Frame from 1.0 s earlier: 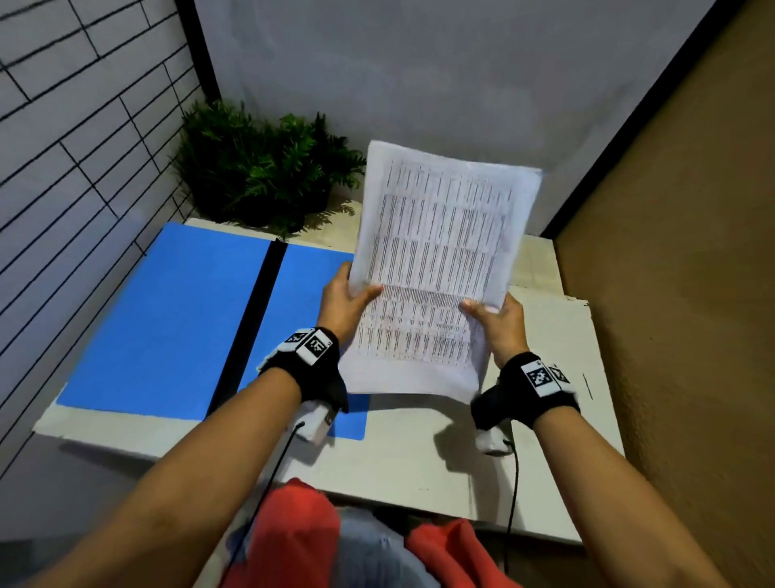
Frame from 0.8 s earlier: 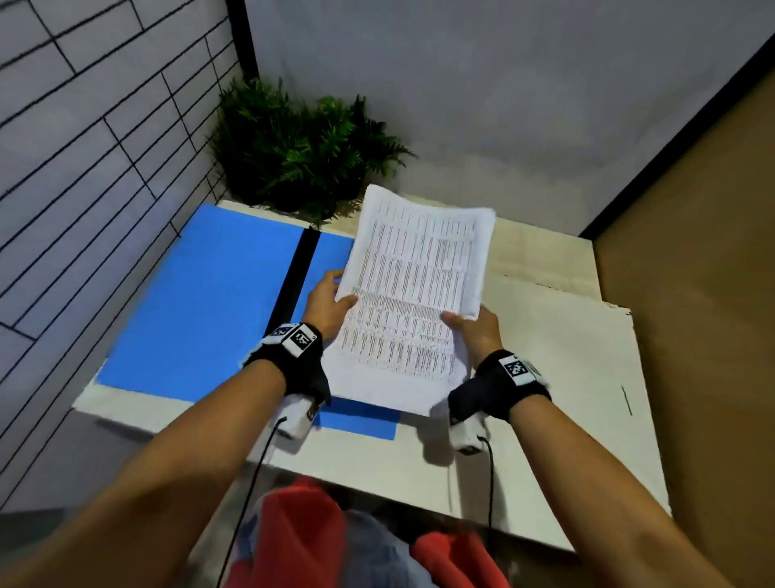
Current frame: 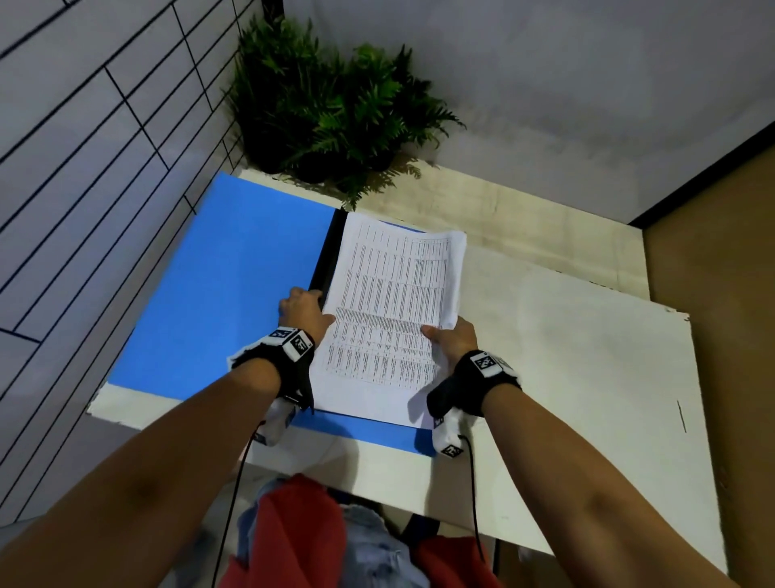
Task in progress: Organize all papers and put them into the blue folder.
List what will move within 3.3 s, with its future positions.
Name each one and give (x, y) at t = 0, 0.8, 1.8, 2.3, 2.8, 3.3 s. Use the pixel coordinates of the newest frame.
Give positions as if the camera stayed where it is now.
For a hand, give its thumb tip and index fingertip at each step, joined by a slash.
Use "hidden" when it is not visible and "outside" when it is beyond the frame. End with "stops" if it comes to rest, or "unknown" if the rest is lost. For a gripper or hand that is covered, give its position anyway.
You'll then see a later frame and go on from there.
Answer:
stack of printed papers: (387, 318) (372, 318) (403, 330) hidden hidden hidden
blue folder with black spine: (309, 309) (304, 311) (368, 362) (404, 338) (409, 332) (322, 311)
left hand: (331, 316)/(318, 294) (239, 332)/(192, 299) (293, 311)/(325, 295) (349, 351)/(329, 324) (343, 355)/(327, 323) (246, 334)/(235, 296)
right hand: (420, 328)/(434, 327) (412, 344)/(449, 342) (443, 345)/(473, 345) (458, 345)/(471, 341) (460, 352)/(460, 342) (369, 337)/(381, 332)

